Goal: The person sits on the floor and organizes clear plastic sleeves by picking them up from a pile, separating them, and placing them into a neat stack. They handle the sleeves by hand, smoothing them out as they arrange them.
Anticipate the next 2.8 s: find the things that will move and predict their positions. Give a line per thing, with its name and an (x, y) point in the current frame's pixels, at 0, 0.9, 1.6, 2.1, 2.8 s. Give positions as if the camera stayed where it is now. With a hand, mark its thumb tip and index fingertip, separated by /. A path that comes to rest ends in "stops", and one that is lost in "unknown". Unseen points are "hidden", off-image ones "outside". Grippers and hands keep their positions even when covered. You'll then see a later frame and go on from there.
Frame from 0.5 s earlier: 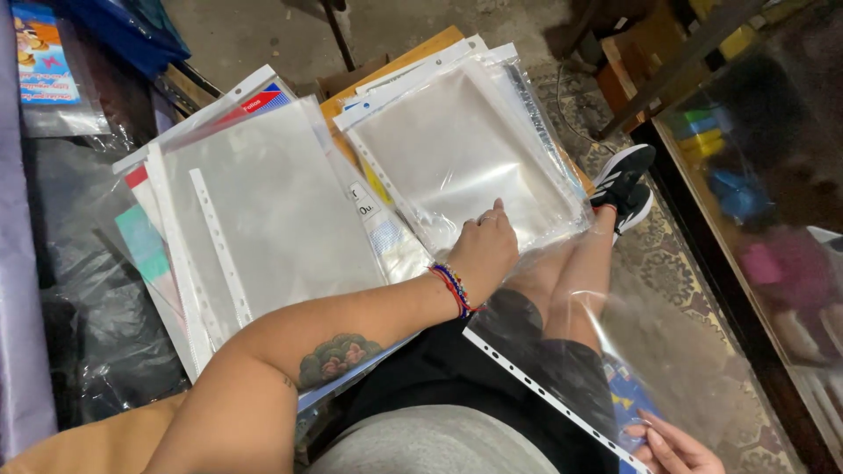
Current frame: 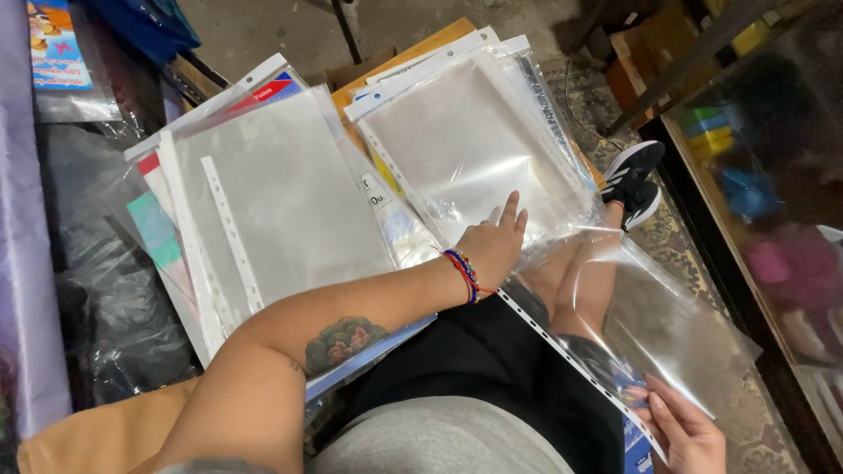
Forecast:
clear plastic sleeve with white punched strip: (623, 327) (551, 260) (502, 208) (493, 183) (480, 173)
left hand: (482, 254)/(524, 212) (496, 283)/(535, 231) (530, 285)/(535, 229) (515, 281)/(537, 234) (504, 287)/(534, 232)
right hand: (651, 402)/(650, 378) (576, 338)/(578, 316) (540, 277)/(534, 268) (535, 266)/(528, 263) (518, 263)/(506, 262)

